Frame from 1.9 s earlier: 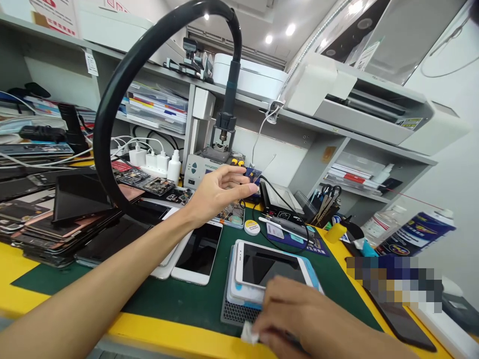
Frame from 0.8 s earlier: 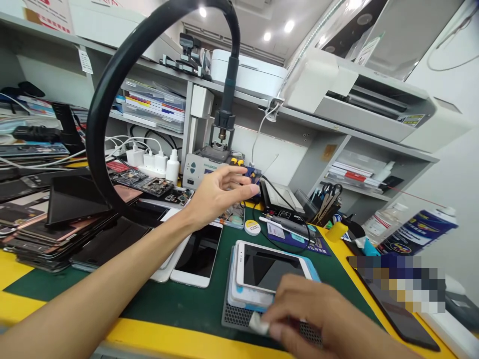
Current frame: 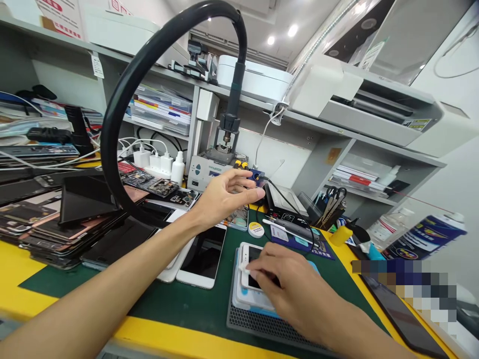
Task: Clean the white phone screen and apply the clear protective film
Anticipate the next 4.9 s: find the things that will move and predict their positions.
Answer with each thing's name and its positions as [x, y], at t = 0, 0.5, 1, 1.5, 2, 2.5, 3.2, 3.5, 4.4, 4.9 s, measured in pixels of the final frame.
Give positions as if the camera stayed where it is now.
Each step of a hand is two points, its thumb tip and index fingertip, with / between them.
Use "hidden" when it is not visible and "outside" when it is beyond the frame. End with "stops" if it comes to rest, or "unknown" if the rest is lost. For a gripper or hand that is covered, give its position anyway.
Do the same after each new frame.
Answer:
small white cleaning wipe: [244, 267] [276, 350] [248, 258] [259, 243] [254, 242] [247, 259] [247, 253] [274, 255] [278, 268] [266, 258]
right hand: [259, 269]/[252, 288] [285, 351]/outside [259, 260]/[264, 282] [266, 243]/[263, 254] [262, 243]/[259, 254] [255, 259]/[253, 269] [255, 252]/[257, 264] [278, 255]/[280, 259] [279, 261]/[283, 274] [274, 269]/[274, 280]

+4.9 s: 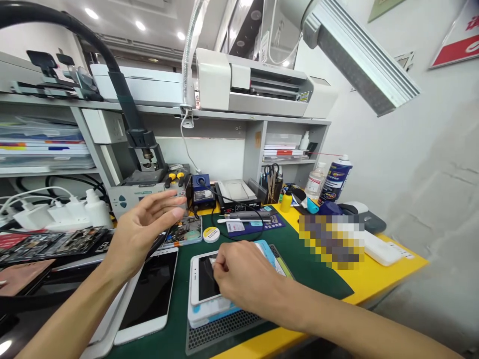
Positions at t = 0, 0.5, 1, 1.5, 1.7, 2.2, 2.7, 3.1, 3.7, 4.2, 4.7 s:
small white cleaning wipe: [213, 262] [264, 244] [259, 243] [254, 242] [253, 243] [190, 266] [230, 247] [260, 244] [201, 255] [191, 277] [218, 272]
right hand: [224, 268]/[224, 279] [267, 240]/[273, 250] [209, 280]/[207, 287] [261, 244]/[264, 251] [256, 240]/[261, 249] [201, 273]/[203, 282] [239, 251]/[239, 258] [268, 244]/[272, 251] [209, 254]/[215, 266] [206, 275]/[214, 290] [216, 267]/[225, 278]

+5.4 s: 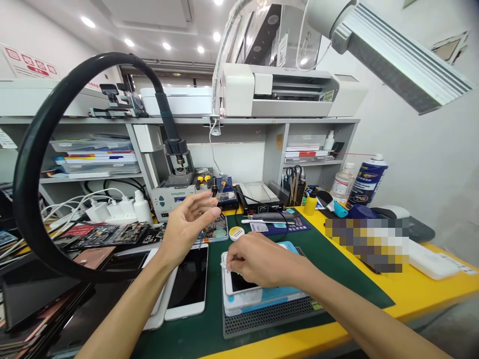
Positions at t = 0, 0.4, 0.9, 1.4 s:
small white cleaning wipe: [225, 264] [229, 271] [235, 282] [238, 265]
right hand: [243, 268]/[251, 272] [245, 266]/[254, 270] [247, 282]/[266, 282] [239, 259]/[246, 273]

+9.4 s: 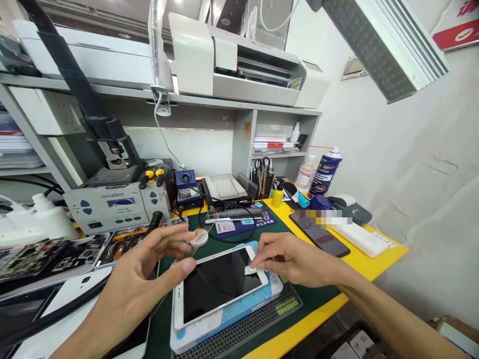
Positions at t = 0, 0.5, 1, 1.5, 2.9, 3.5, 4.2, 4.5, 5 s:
small white cleaning wipe: [251, 269] [252, 286] [257, 274] [218, 295] [170, 282] [174, 346] [179, 266] [216, 254] [245, 240]
clear screen protector film: [180, 259] [180, 261] [176, 257] [172, 255] [156, 244] [156, 242] [154, 240] [155, 240] [161, 242]
left hand: [189, 254]/[186, 228] [191, 259]/[188, 229] [191, 257]/[186, 227] [189, 252]/[184, 225] [174, 242]/[169, 215] [170, 240]/[167, 216] [166, 238]/[165, 217] [168, 240]/[164, 217] [172, 241]/[167, 219]
right hand: [258, 266]/[248, 272] [264, 287]/[252, 293] [264, 278]/[256, 282] [225, 309]/[215, 304] [187, 279]/[176, 299] [195, 342]/outside [192, 269]/[191, 285] [227, 255]/[224, 271] [255, 239]/[250, 248]

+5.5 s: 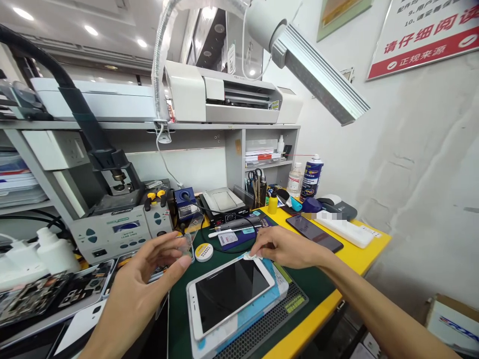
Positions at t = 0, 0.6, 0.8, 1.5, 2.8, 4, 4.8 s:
small white cleaning wipe: [249, 256] [265, 281] [265, 283] [234, 302] [191, 331] [219, 268] [249, 254]
right hand: [262, 250]/[249, 259] [277, 275]/[263, 286] [276, 280]/[266, 292] [244, 310]/[233, 323] [218, 330]/[199, 343] [235, 269]/[233, 286] [262, 252]/[253, 261]

